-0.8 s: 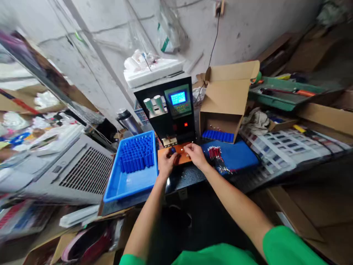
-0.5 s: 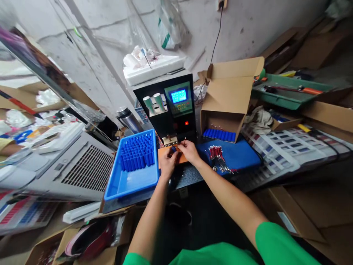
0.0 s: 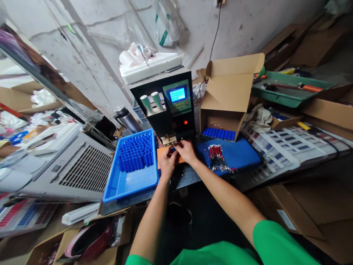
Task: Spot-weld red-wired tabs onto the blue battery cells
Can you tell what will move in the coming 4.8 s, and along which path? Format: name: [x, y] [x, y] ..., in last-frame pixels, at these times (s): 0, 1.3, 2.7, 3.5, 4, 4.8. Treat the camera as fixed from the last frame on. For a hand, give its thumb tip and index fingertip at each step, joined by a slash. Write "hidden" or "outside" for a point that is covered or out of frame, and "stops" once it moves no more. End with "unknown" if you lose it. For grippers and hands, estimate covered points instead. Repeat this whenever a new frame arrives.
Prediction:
red wire lead with tabs: [175, 145] [175, 145] [180, 150] [181, 151] [181, 150] [177, 146]
left hand: [177, 151]/[176, 148] [177, 151]/[176, 148] [177, 159]/[177, 160] [180, 159]/[180, 149] [178, 150]/[176, 149] [178, 150]/[177, 147]
right hand: [174, 144]/[174, 146] [174, 145]/[175, 146] [178, 152]/[180, 153] [182, 147]/[183, 150] [181, 145]/[183, 148] [177, 143]/[179, 146]

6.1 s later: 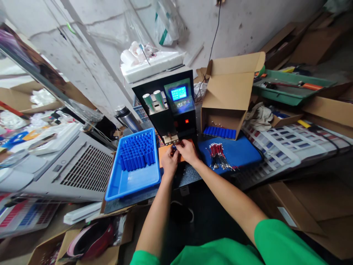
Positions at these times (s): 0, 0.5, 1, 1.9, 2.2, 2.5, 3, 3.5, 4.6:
blue battery cell: [174, 149] [174, 149] [174, 148] [204, 128] [202, 126] [203, 127] [207, 125] hidden hidden
left hand: [177, 150]/[177, 147] [178, 150]/[177, 148] [178, 149]/[177, 147] [181, 149]/[178, 147] [180, 149]/[178, 147] [180, 149]/[178, 147] [181, 148]/[179, 147] [180, 148]/[179, 147] [184, 160]/[185, 162]

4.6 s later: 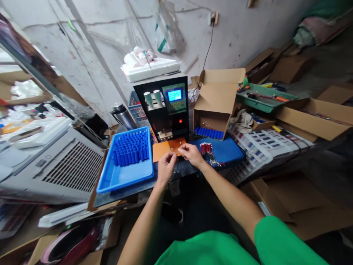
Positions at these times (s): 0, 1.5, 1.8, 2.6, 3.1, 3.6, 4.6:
blue battery cell: hidden [156, 150] [163, 147] [167, 145] stops
red wire lead with tabs: [176, 151] [174, 149] [174, 147] [171, 140] stops
left hand: [177, 154]/[177, 156] [159, 152]/[157, 147] [167, 148]/[166, 144] [171, 146]/[171, 143] stops
right hand: [178, 149]/[181, 151] [175, 145]/[177, 149] [175, 144]/[176, 148] [172, 139]/[172, 142] stops

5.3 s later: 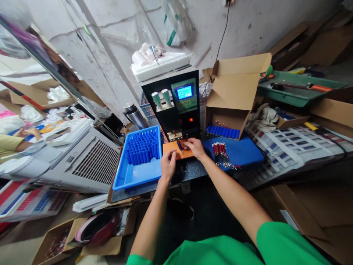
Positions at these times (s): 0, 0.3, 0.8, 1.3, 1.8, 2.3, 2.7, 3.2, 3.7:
left hand: [175, 151]/[176, 151] [180, 157]/[181, 158] [182, 149]/[182, 151] [181, 151]/[181, 151] unknown

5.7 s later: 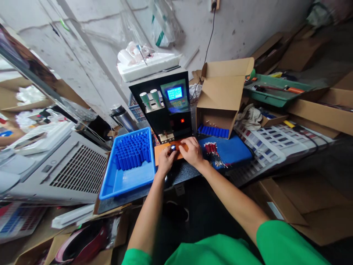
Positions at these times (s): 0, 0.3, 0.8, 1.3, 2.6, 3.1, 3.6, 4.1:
blue battery cell: [173, 148] [174, 149] [200, 127] [201, 125] hidden hidden hidden hidden
right hand: [179, 146]/[178, 144] [173, 150]/[173, 148] [198, 126]/[198, 123] [200, 127]/[200, 127] [215, 140]/[216, 145] [210, 137]/[209, 139] [204, 142]/[207, 141] [207, 141]/[209, 146]

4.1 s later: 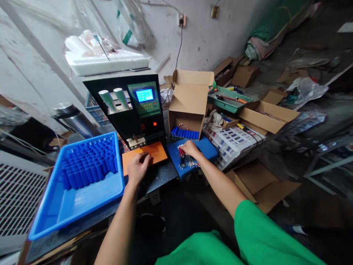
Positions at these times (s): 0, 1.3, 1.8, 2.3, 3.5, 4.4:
red wire lead with tabs: [180, 148] hidden hidden [183, 141] [152, 157] [144, 169]
left hand: [149, 155]/[148, 154] [152, 172]/[152, 172] [152, 172]/[151, 171] [148, 159]/[149, 158] [146, 167]/[147, 170] [126, 181]/[130, 182]

